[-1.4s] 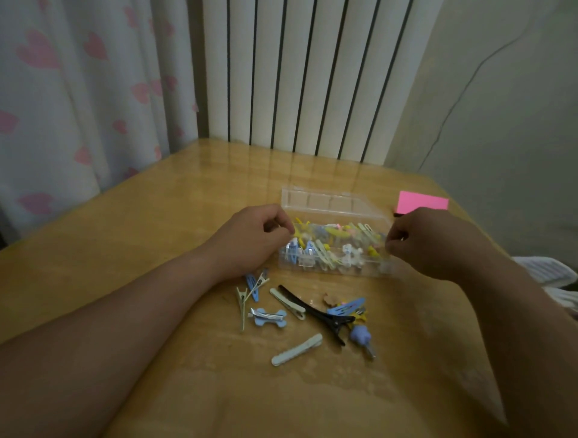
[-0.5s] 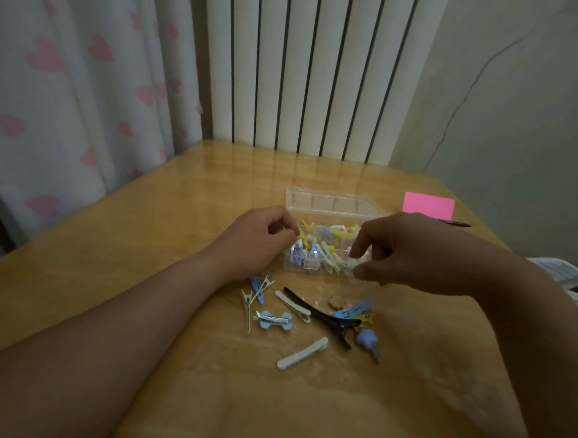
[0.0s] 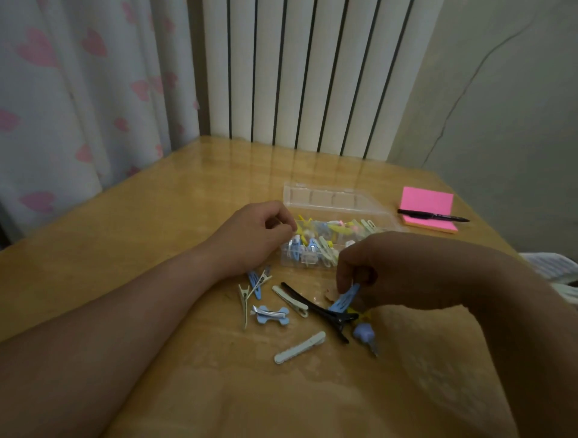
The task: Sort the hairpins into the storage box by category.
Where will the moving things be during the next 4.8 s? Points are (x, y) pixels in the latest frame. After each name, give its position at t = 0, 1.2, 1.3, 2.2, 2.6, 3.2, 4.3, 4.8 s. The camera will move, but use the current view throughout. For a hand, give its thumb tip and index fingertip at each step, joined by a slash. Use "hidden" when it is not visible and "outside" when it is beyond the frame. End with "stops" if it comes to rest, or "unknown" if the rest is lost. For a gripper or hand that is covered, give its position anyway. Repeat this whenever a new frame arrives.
blue snap hair clip: (345, 299) (394, 249) (396, 254) hidden hidden hidden hidden hidden
yellow star hair clip: hidden (349, 305) (349, 305) (341, 301) (337, 300) (343, 300) (351, 277) (351, 257)
yellow star hair clip: (362, 313) (362, 313) (362, 313) (362, 313) (362, 313) (362, 313) (372, 301) (385, 324)
right hand: (352, 303)/(342, 293) (390, 233)/(383, 231) (390, 236)/(382, 235) (347, 303)/(344, 289) (340, 303)/(338, 296) (346, 290)/(334, 291) (357, 275)/(354, 274) (361, 256)/(357, 256)

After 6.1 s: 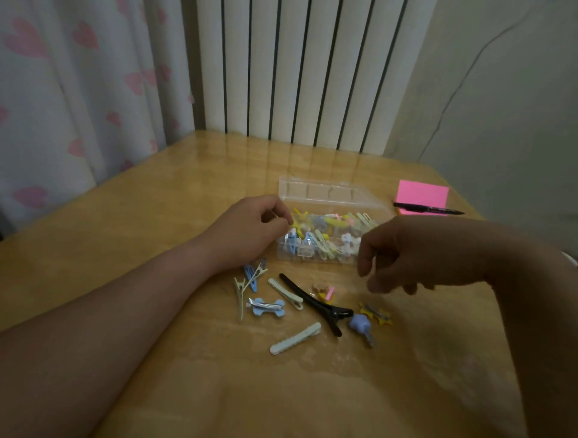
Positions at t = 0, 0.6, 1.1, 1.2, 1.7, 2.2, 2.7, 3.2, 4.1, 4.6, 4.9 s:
yellow star hair clip: (376, 314) (372, 305) (360, 264) (371, 232) (370, 237) hidden hidden hidden hidden hidden hidden
right hand: (368, 286)/(363, 277) (363, 300)/(359, 294) (360, 257)/(359, 255) (374, 212)/(377, 212) (371, 230)/(373, 231) (367, 228)/(371, 233) (322, 254)/(323, 251) (316, 284)/(319, 282) (386, 220)/(383, 224) (343, 242)/(340, 235) (327, 299)/(317, 291)

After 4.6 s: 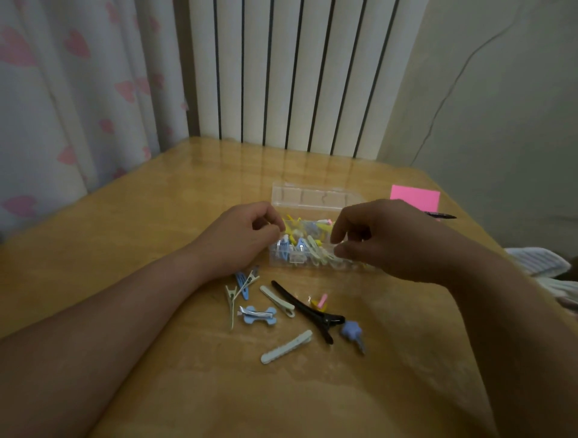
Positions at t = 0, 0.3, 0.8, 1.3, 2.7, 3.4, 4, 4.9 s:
pink and yellow hair clip: (321, 302) (318, 303) (341, 225) hidden hidden hidden hidden hidden
purple flower hair clip: (352, 331) (352, 331) (352, 331) (352, 331) (347, 279) hidden hidden hidden
right hand: (334, 248)/(331, 241) (319, 306)/(308, 298) (341, 230)/(345, 224) (380, 226)/(380, 227) (347, 284)/(345, 281) (324, 235)/(335, 235) (303, 232)/(309, 237) (275, 283)/(284, 283)

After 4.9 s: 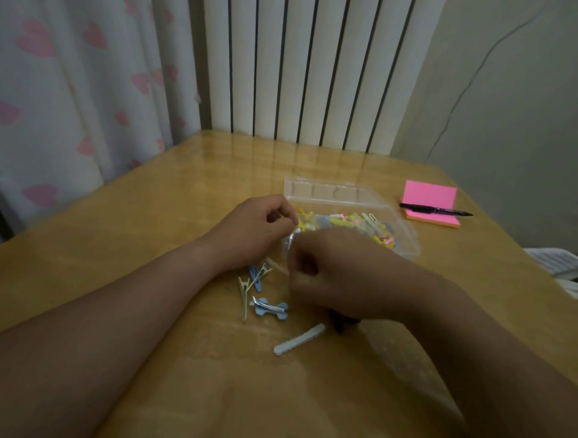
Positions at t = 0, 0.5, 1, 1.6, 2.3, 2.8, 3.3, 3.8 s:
cream alligator hair clip: (292, 294) (321, 228) hidden hidden hidden hidden hidden hidden
blue bow hair clip: (271, 309) (271, 309) (271, 309) (271, 309) (269, 307) (358, 201) hidden hidden
right hand: (288, 275)/(297, 276) (329, 227)/(328, 223) (323, 222)/(328, 233) (277, 269)/(288, 268) (268, 311)/(279, 304) (360, 209)/(360, 209) (335, 229)/(344, 227) (334, 219)/(338, 228)

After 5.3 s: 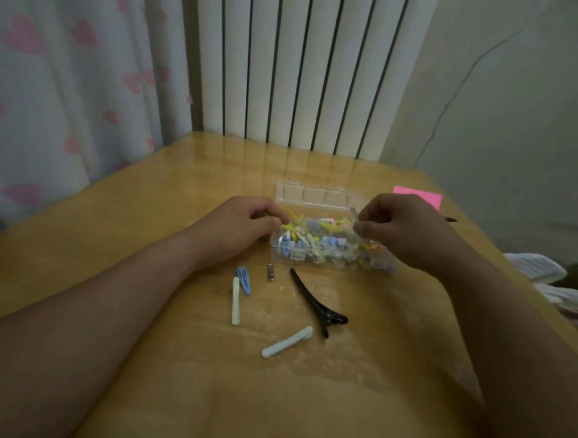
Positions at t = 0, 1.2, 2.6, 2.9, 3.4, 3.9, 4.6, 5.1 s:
small gray metal hair clip: (271, 272) (271, 272) (336, 211) hidden hidden hidden hidden hidden
blue snap hair clip: (244, 280) (244, 280) (244, 280) (244, 280) (244, 280) (244, 280) (279, 227) hidden
right hand: (356, 224)/(360, 222) (345, 225)/(353, 232) (337, 213)/(337, 205) (366, 240)/(365, 238) (355, 226)/(357, 229) (267, 257)/(256, 250) (277, 226)/(282, 240) (354, 240)/(367, 247)

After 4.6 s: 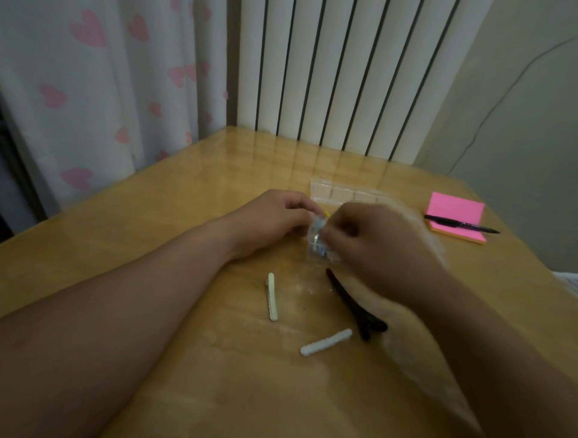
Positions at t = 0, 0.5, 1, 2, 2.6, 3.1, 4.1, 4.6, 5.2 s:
pale green alligator hair clip: (272, 296) (272, 296) (272, 296) (315, 247) (372, 232) hidden hidden hidden hidden
white scalloped hair clip: (326, 342) (326, 342) (326, 342) (326, 342) (326, 342) (326, 342) (337, 222) (318, 240) (318, 240)
left hand: (313, 217)/(325, 218) (313, 216)/(325, 217) (312, 216)/(324, 218) (314, 219)/(325, 222) (312, 216)/(325, 219) (313, 217)/(326, 219) (316, 217)/(322, 212) (315, 215)/(316, 203) (316, 216)/(318, 204)
right hand: (319, 225)/(323, 240) (392, 245)/(404, 253) (347, 225)/(354, 233) (317, 228)/(319, 225) (375, 233)/(376, 227) (366, 222)/(367, 224) (340, 223)/(341, 224) (333, 218)/(331, 219) (337, 303)/(350, 305)

